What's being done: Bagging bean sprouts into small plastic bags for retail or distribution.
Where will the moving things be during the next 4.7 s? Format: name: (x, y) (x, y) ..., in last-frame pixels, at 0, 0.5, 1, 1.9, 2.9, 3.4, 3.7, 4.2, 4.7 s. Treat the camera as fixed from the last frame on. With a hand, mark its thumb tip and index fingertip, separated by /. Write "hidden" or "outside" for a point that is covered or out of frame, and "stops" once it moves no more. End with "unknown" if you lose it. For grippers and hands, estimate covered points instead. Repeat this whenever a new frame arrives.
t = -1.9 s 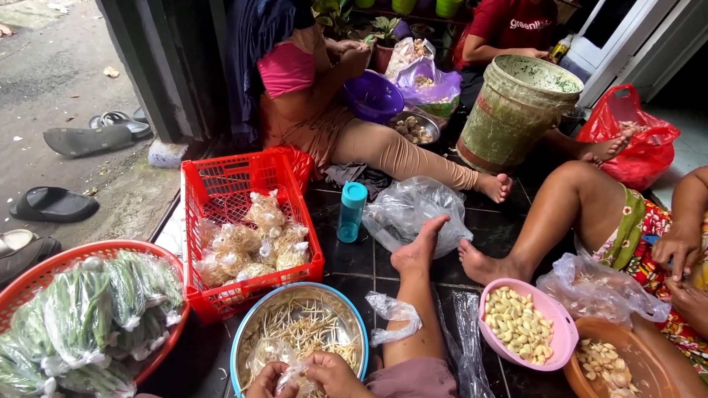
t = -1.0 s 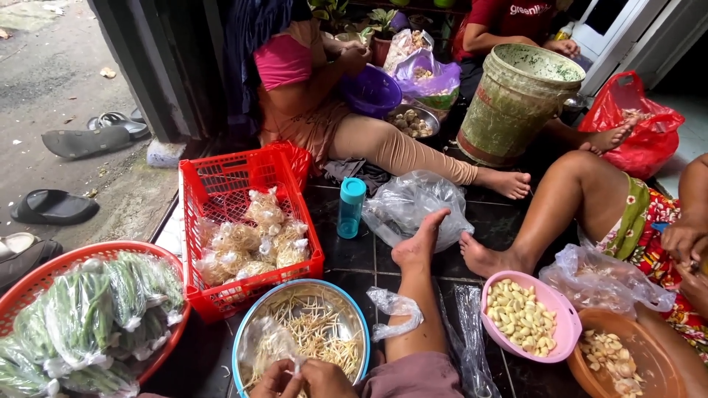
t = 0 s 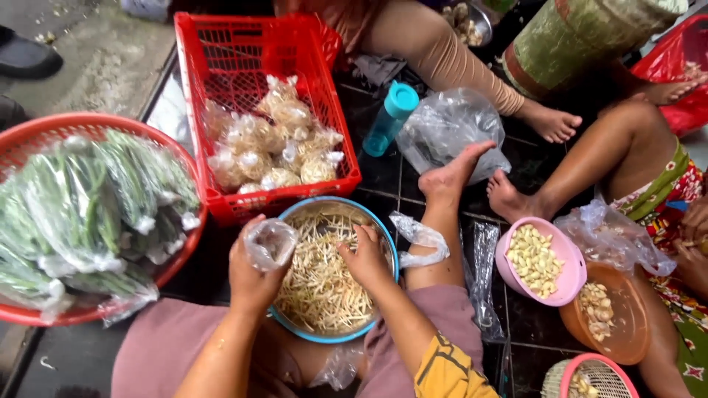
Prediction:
small clear plastic bag: (270, 244) (267, 237) (306, 257) (322, 260) (322, 258) (322, 256) (332, 266) (320, 266) (324, 261)
handful of bean sprouts: hidden hidden (335, 287) (361, 254) (328, 271) (341, 267) (349, 270) (335, 259) (338, 256)
left hand: (294, 255)/(264, 222) (294, 243)/(270, 219) (317, 274)/(304, 231) (322, 283)/(317, 238) (323, 282)/(326, 258) (326, 280)/(338, 257) (334, 287)/(337, 241) (327, 276)/(323, 268) (329, 283)/(323, 248)
right hand: (339, 245)/(353, 228) (288, 287)/(292, 265) (323, 308)/(329, 270) (364, 275)/(359, 251) (338, 280)/(328, 267) (345, 274)/(345, 250) (350, 269)/(351, 254) (333, 267)/(339, 250) (339, 265)/(339, 252)

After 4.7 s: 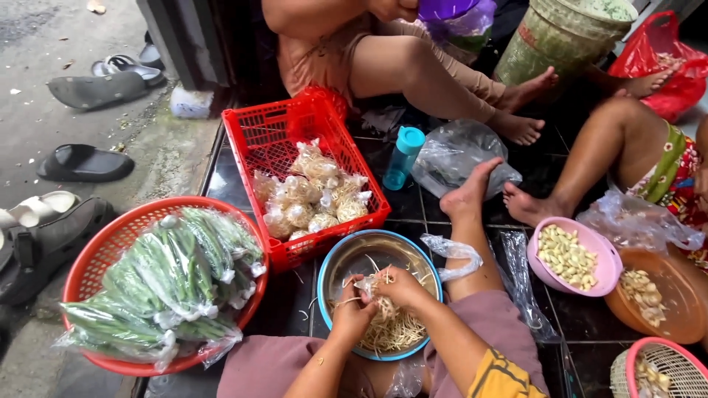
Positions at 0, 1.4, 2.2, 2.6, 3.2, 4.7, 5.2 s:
small clear plastic bag: (365, 289) (356, 291) (335, 293) (356, 298) (347, 294) (355, 293) (356, 292)
left hand: (374, 307)/(362, 276) (361, 297)/(353, 273) (342, 296)/(330, 276) (357, 296)/(357, 289) (347, 291)/(343, 281) (359, 296)/(357, 273) (360, 301)/(356, 277)
right hand: (380, 290)/(377, 278) (371, 295)/(370, 281) (393, 333)/(377, 296) (404, 301)/(395, 286) (392, 310)/(379, 302) (362, 302)/(363, 287) (371, 302)/(372, 281)

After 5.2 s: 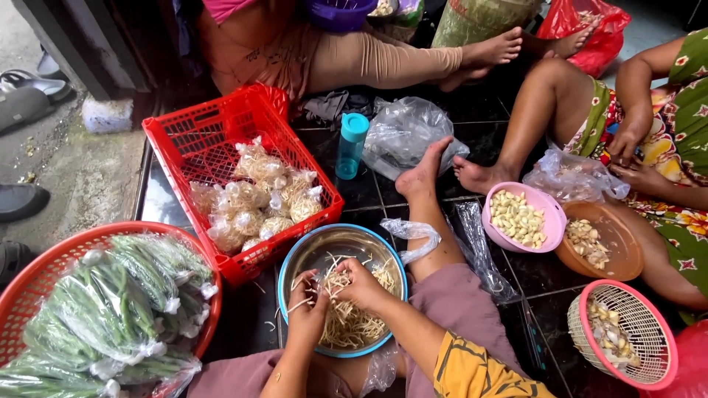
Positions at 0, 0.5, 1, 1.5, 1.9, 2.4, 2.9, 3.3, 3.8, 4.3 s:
small clear plastic bag: (321, 289) (328, 290) (320, 290) (323, 284) (319, 290) (320, 294) (331, 293) (330, 305) (327, 296) (330, 294)
left hand: (325, 297)/(318, 273) (335, 305)/(318, 270) (331, 303)/(312, 277) (329, 301)/(318, 273) (326, 298)/(304, 271) (325, 296)/(303, 271) (331, 308)/(338, 293) (338, 308)/(341, 300) (326, 297)/(318, 274) (331, 301)/(316, 276)
right hand: (338, 296)/(335, 274) (347, 291)/(342, 278) (338, 289)/(337, 278) (336, 290)/(333, 284) (334, 288)/(334, 278) (361, 288)/(343, 276) (338, 302)/(332, 286) (334, 303)/(329, 300) (343, 294)/(334, 292) (341, 292)/(344, 291)

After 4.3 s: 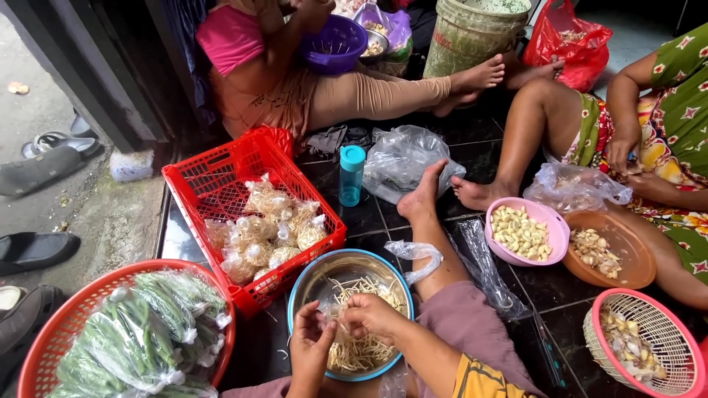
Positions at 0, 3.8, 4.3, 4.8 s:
small clear plastic bag: (333, 322) hidden hidden (364, 317)
right hand: (343, 318)/(346, 318) (469, 160)/(447, 169) (466, 170)/(435, 180) (444, 170)/(424, 173)

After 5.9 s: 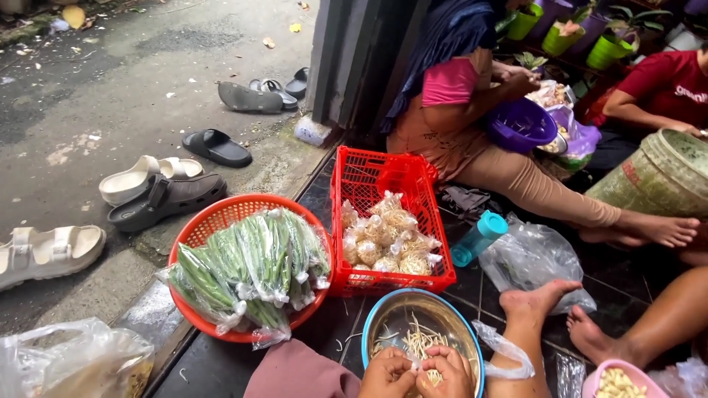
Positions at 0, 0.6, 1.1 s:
small clear plastic bag: (418, 373) outside (417, 353)
left hand: (412, 372)/(412, 373) (416, 371)/(426, 355) (408, 349)/(400, 317)
right hand: (420, 375)/(424, 371) (424, 375)/(427, 370) (427, 333)/(428, 330)

